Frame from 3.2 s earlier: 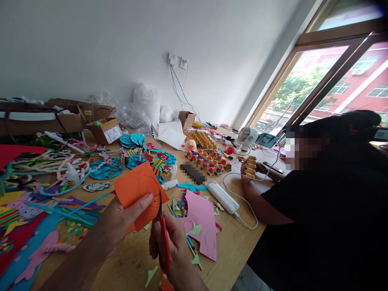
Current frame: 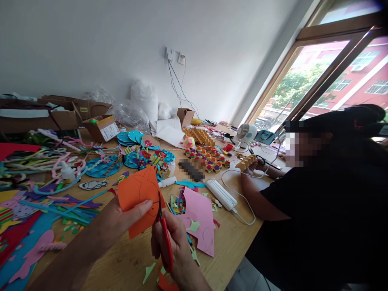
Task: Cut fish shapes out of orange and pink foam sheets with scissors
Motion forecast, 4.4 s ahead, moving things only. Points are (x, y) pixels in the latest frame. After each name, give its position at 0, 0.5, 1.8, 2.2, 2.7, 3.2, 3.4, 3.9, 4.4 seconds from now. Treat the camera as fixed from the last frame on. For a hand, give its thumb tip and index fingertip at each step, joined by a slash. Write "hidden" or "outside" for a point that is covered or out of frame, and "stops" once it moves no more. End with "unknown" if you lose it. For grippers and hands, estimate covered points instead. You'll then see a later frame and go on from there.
orange foam sheet with fish outline: (139, 198) (137, 200) (139, 201) (143, 200) (141, 201) (143, 204) stops
right hand: (158, 219)/(155, 238) (153, 219)/(157, 239) (153, 226)/(161, 242) (155, 221)/(158, 239) (156, 222)/(158, 241) (156, 222)/(158, 240) (154, 222)/(159, 240) (154, 227)/(160, 245) (156, 224)/(159, 242)

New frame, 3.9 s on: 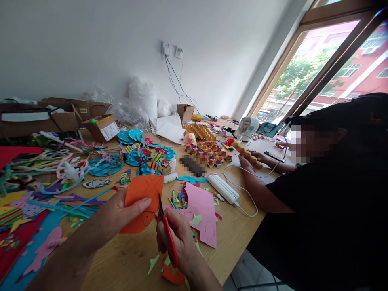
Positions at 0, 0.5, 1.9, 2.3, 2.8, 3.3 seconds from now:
left hand: (153, 197)/(152, 200) (155, 198)/(154, 201) (160, 194)/(156, 192) (156, 190)/(151, 190) (155, 194)/(152, 197) (155, 193)/(151, 198)
right hand: (155, 221)/(161, 238) (157, 218)/(160, 236) (159, 217)/(163, 227) (157, 216)/(164, 229) (155, 219)/(167, 233) (155, 222)/(166, 234)

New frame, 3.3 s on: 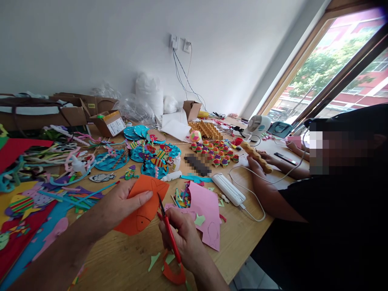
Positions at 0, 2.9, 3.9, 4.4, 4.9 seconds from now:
orange foam sheet with fish outline: (143, 206) (168, 222) (165, 227) (166, 232) (170, 249)
red-handled scissors: (167, 225) hidden hidden hidden (168, 209)
left hand: (157, 192)/(153, 197) (168, 194)/(171, 195) (168, 196)/(166, 203) (170, 200)/(167, 211) (174, 214)/(171, 224)

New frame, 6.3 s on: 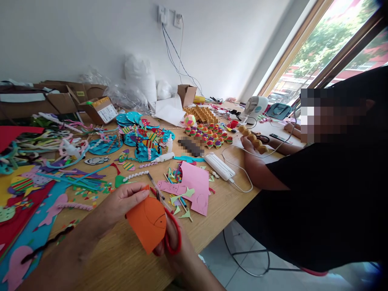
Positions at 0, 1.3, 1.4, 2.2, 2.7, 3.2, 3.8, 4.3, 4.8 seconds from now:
orange foam sheet with fish outline: (148, 220) (133, 192) (132, 175) (131, 173) (130, 171) (128, 170) (128, 167) (137, 170) (134, 177)
red-handled scissors: hidden (163, 168) (167, 161) (160, 167) (159, 170) (158, 171) (161, 170) (173, 165) (171, 155)
left hand: (156, 193)/(149, 202) (137, 170)/(140, 171) (130, 165)/(134, 170) (141, 178)/(136, 182) (131, 174)/(140, 182) (131, 175)/(140, 181) (135, 172)/(141, 177) (130, 151)/(137, 154) (149, 168)/(145, 162)

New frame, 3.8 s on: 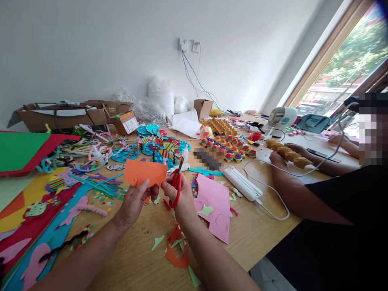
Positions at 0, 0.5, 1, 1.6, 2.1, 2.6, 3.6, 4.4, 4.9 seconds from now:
orange foam sheet with fish outline: (145, 173) (153, 177) (149, 185) (156, 185) (156, 185) (153, 186) (155, 192) stops
red-handled scissors: (177, 180) (190, 176) (188, 164) (181, 176) (184, 178) (182, 199) (183, 208) stops
left hand: (151, 179)/(156, 186) (148, 156)/(154, 160) (165, 176)/(161, 170) (170, 178)/(171, 173) (169, 177)/(168, 173) (167, 176)/(163, 177) (172, 182)/(169, 184) stops
right hand: (162, 183)/(169, 183) (173, 183)/(178, 179) (170, 170)/(177, 169) (165, 182)/(174, 178) (169, 182)/(174, 180) (174, 194)/(182, 206) (173, 205)/(179, 218) (172, 205)/(179, 218) (170, 206)/(179, 219)

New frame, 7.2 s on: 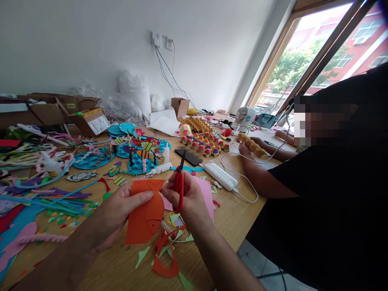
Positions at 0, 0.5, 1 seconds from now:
orange foam sheet with fish outline: (145, 212) (144, 204) (153, 222)
red-handled scissors: (180, 181) (177, 200) (182, 192)
left hand: (159, 191)/(163, 188) (158, 188)/(156, 184) (158, 197)/(158, 199)
right hand: (160, 191)/(169, 183) (156, 208)/(165, 201) (167, 197)/(172, 196)

